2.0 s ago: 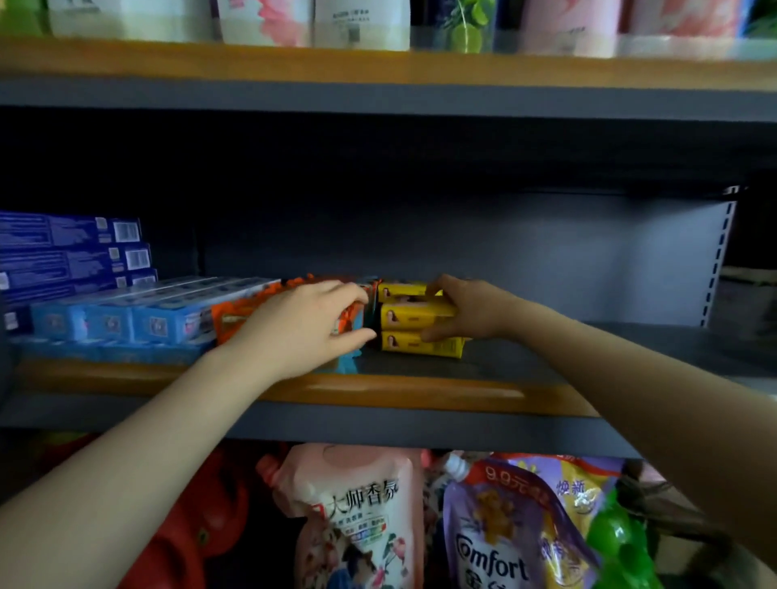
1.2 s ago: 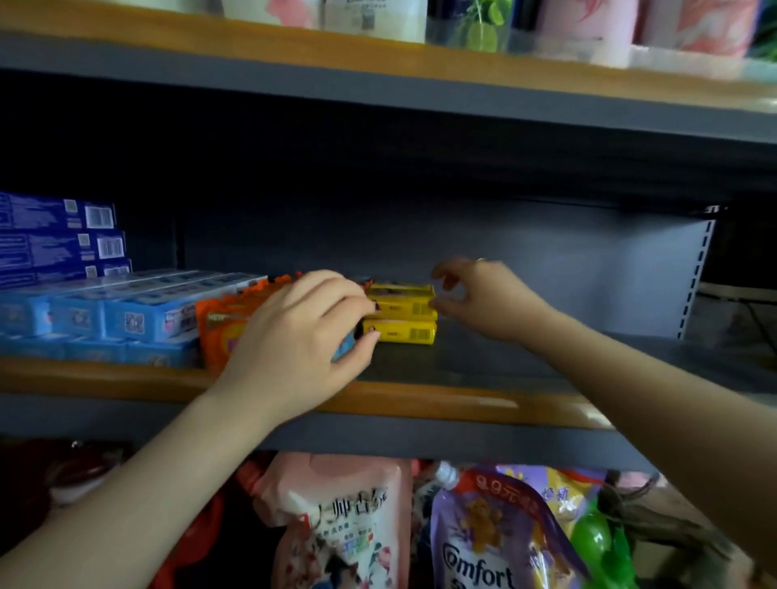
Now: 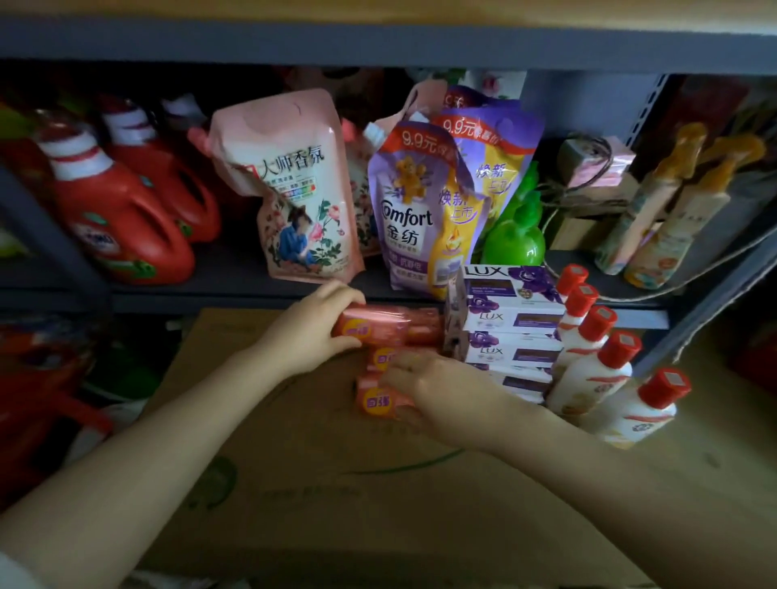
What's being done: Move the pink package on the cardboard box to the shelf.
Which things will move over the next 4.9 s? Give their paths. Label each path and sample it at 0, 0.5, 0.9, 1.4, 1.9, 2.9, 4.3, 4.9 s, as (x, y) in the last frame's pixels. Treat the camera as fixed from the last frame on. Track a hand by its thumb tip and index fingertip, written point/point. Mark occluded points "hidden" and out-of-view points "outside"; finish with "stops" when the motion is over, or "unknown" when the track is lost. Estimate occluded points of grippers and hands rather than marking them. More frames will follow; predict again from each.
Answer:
pink soap package: (374, 325) (321, 232) outside outside outside hidden hidden hidden
pink soap package: (388, 397) (388, 395) outside outside outside outside stops
pink soap package: (421, 328) (421, 328) (421, 328) (421, 328) (421, 328) (421, 328) (342, 309) outside
pink soap package: (388, 359) (388, 359) (388, 359) (388, 359) (388, 359) (388, 359) (382, 370) outside
left hand: (362, 341)/(364, 300) (315, 262)/(309, 208) outside outside outside (330, 142)/(332, 151) (335, 321)/(354, 285) outside
right hand: (392, 395)/(369, 364) (373, 399)/(371, 360) (382, 78)/outside outside outside (387, 110)/(406, 118) (390, 366)/(390, 333) outside

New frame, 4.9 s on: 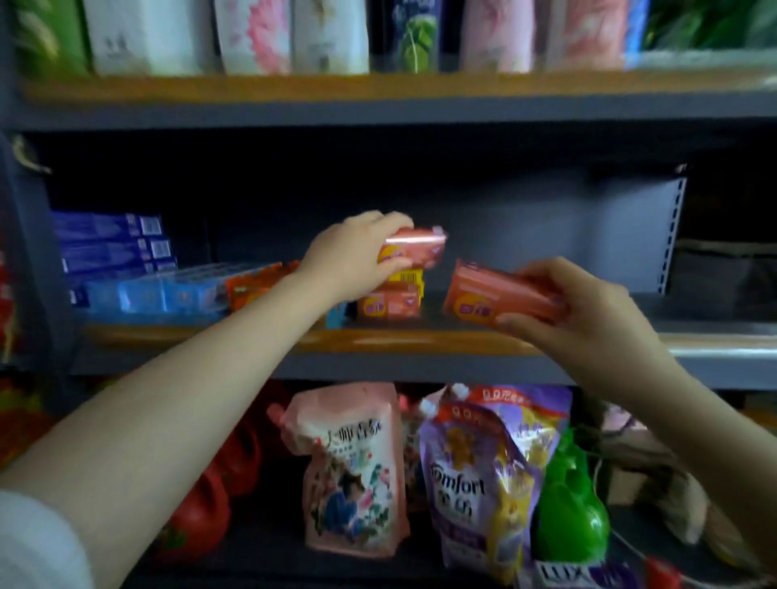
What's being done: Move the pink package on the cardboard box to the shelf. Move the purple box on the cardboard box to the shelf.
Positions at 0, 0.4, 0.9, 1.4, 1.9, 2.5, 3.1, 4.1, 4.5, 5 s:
pink soap package: (410, 247) (395, 298) (383, 295) stops
pink soap package: (500, 298) (458, 289) (390, 315) (378, 316) stops
purple Lux soap box: (583, 576) (583, 576) (583, 576) (583, 576) (583, 576) (635, 550) (657, 396) (517, 300) (470, 303) (462, 316)
purple Lux soap box: outside outside outside outside outside outside (534, 401) (447, 296) stops
left hand: (409, 258)/(408, 222) (400, 300)/(397, 276) (368, 297)/(368, 284) (349, 313)/(345, 305) (472, 526)/(463, 520) outside/(568, 580) (535, 430)/(485, 353) (446, 280)/(450, 271) (418, 293)/(412, 292) (409, 301)/(407, 311)
right hand: (494, 320)/(506, 275) (450, 297)/(461, 280) (398, 310)/(412, 278) (373, 310)/(397, 306) (552, 552)/(543, 529) outside/(626, 494) (661, 432)/(636, 351) (517, 300)/(500, 275) (472, 303)/(453, 281) (466, 311)/(450, 302)

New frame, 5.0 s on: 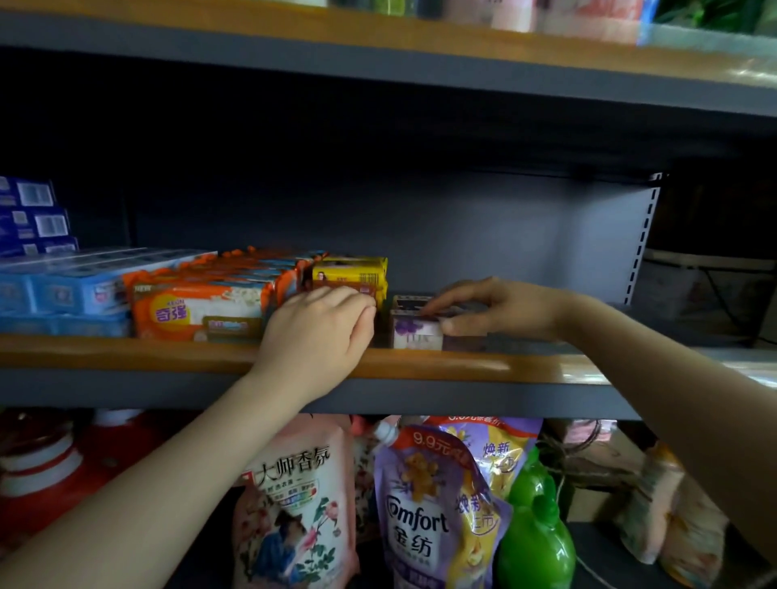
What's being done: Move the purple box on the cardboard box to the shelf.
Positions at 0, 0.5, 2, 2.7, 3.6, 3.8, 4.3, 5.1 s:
purple Lux soap box: (431, 328) (421, 314) (415, 294) stops
purple Lux soap box: hidden hidden outside outside (420, 311) (432, 301) stops
purple Lux soap box: outside outside outside outside (372, 371) (385, 347) (439, 316) (435, 330)
left hand: (368, 309)/(366, 319) (374, 301)/(361, 315) outside outside (360, 383)/(337, 321) (375, 351)/(344, 297) (388, 310)/(390, 271) (412, 321)/(400, 325)
right hand: (437, 323)/(418, 311) (416, 305)/(405, 294) outside outside/(578, 568) (410, 326)/(410, 296) (415, 283)/(412, 280) (447, 315)/(434, 292) (453, 297)/(444, 317)

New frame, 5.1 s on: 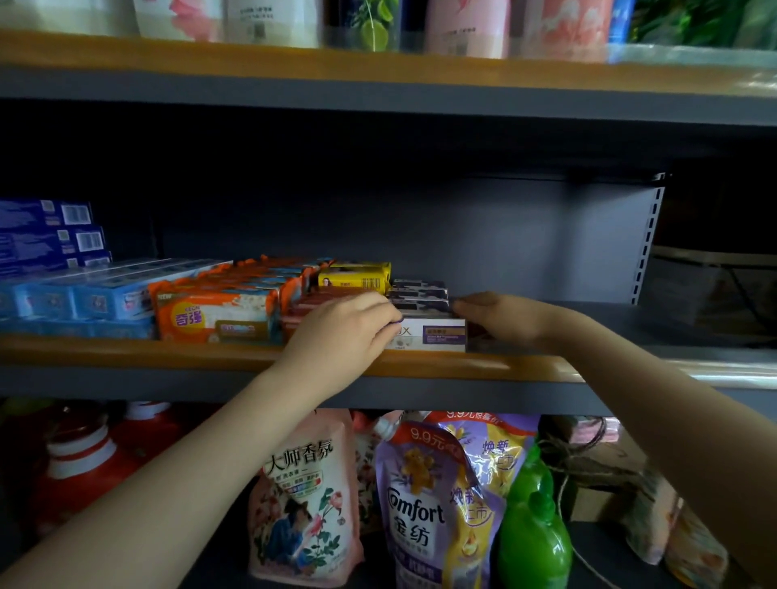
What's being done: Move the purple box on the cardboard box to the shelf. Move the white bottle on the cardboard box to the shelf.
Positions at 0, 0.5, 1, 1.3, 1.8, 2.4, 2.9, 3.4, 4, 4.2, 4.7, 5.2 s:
lilac Safeguard soap box: outside outside outside outside (618, 553) (545, 293) (514, 338) stops
lilac Safeguard soap box: outside outside outside outside outside (513, 369) (499, 280) (512, 301) (493, 312) stops
left hand: (400, 324)/(393, 328) (408, 371)/(415, 345) outside/(460, 588) outside outside (486, 384)/(458, 300) (490, 284)/(459, 234) (475, 351)/(463, 338) (464, 346)/(457, 335) (459, 354)/(475, 325) outside/(549, 583) outside
right hand: (444, 300)/(437, 319) (447, 303)/(454, 292) outside outside (617, 582)/(581, 482) (533, 308)/(524, 259) (538, 252)/(508, 257) (520, 311)/(530, 273) (507, 299)/(503, 322) (549, 310)/(537, 311) outside outside

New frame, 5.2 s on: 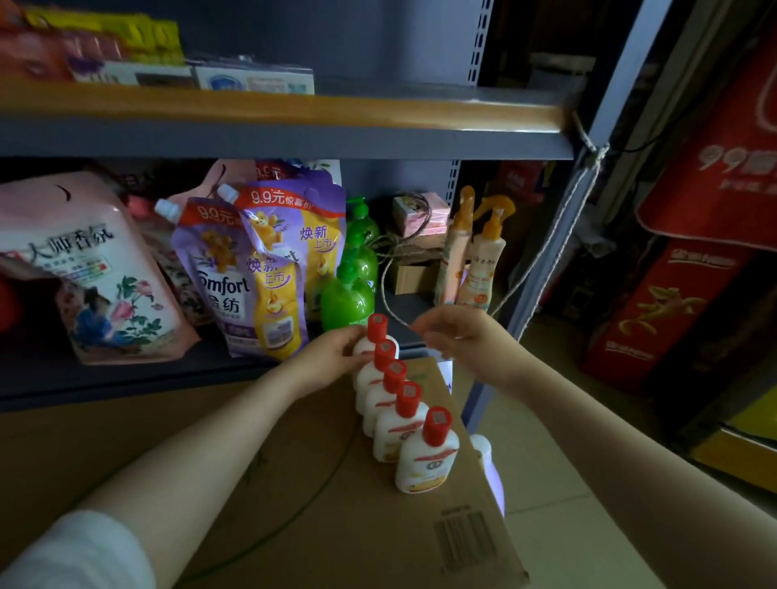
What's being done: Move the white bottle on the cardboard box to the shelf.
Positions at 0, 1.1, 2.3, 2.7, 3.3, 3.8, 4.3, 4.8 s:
white bottle with red cap: (373, 349) outside (355, 50) (335, 15) hidden hidden hidden hidden
white bottle with red cap: (378, 378) (435, 128) (379, 60) (372, 65) (371, 44) stops
white bottle with red cap: (385, 402) (385, 402) (385, 402) (385, 402) (385, 402) (393, 374) (428, 288) outside
white bottle with red cap: (399, 427) (399, 427) (399, 427) (399, 427) (399, 427) (402, 423) (393, 386) (311, 18)
left hand: (379, 354)/(387, 334) outside (353, 38)/(355, 21) outside (348, 330)/(358, 324) (395, 434)/(387, 405) (407, 395)/(405, 370) outside
right hand: (425, 332)/(410, 325) (486, 8)/outside (369, 66)/(378, 28) (375, 60)/(394, 11) (409, 366)/(392, 351) (398, 385)/(386, 368) (430, 284)/(431, 259) outside

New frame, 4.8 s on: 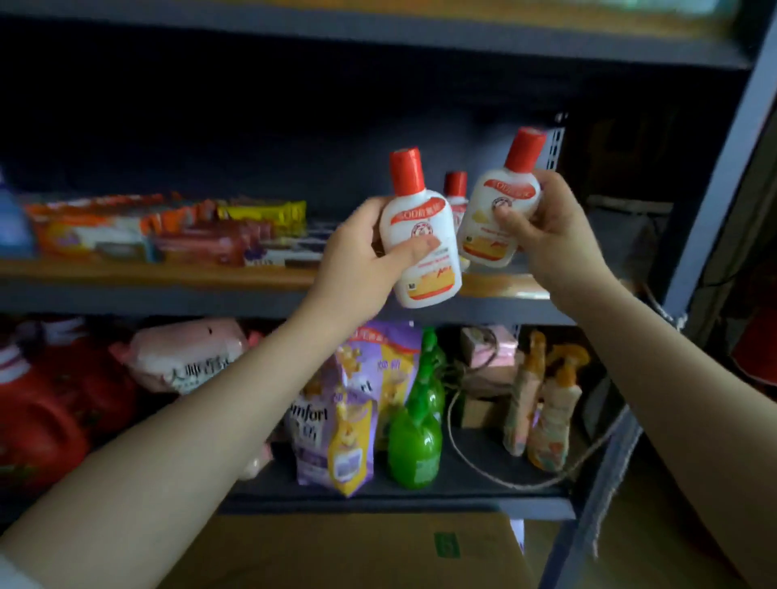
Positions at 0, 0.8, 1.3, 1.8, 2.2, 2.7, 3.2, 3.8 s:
white bottle with red cap: (500, 211) (444, 214) stops
white bottle with red cap: (421, 244) (462, 229) (465, 238) (459, 232) stops
white bottle with red cap: outside outside outside outside outside (513, 377) (484, 215) (471, 238)
left hand: (440, 236)/(420, 208) (477, 218)/(469, 202) (471, 236)/(454, 211) (454, 382)/(459, 370) (443, 507)/(447, 489) (438, 370)/(450, 335) (424, 232)/(426, 209) (454, 239)/(438, 213)
right hand: (494, 205)/(506, 183) (518, 219)/(511, 206) (506, 333)/(493, 328) outside/(485, 553) outside (504, 395)/(509, 369) (477, 222)/(485, 198) (452, 263)/(460, 237)

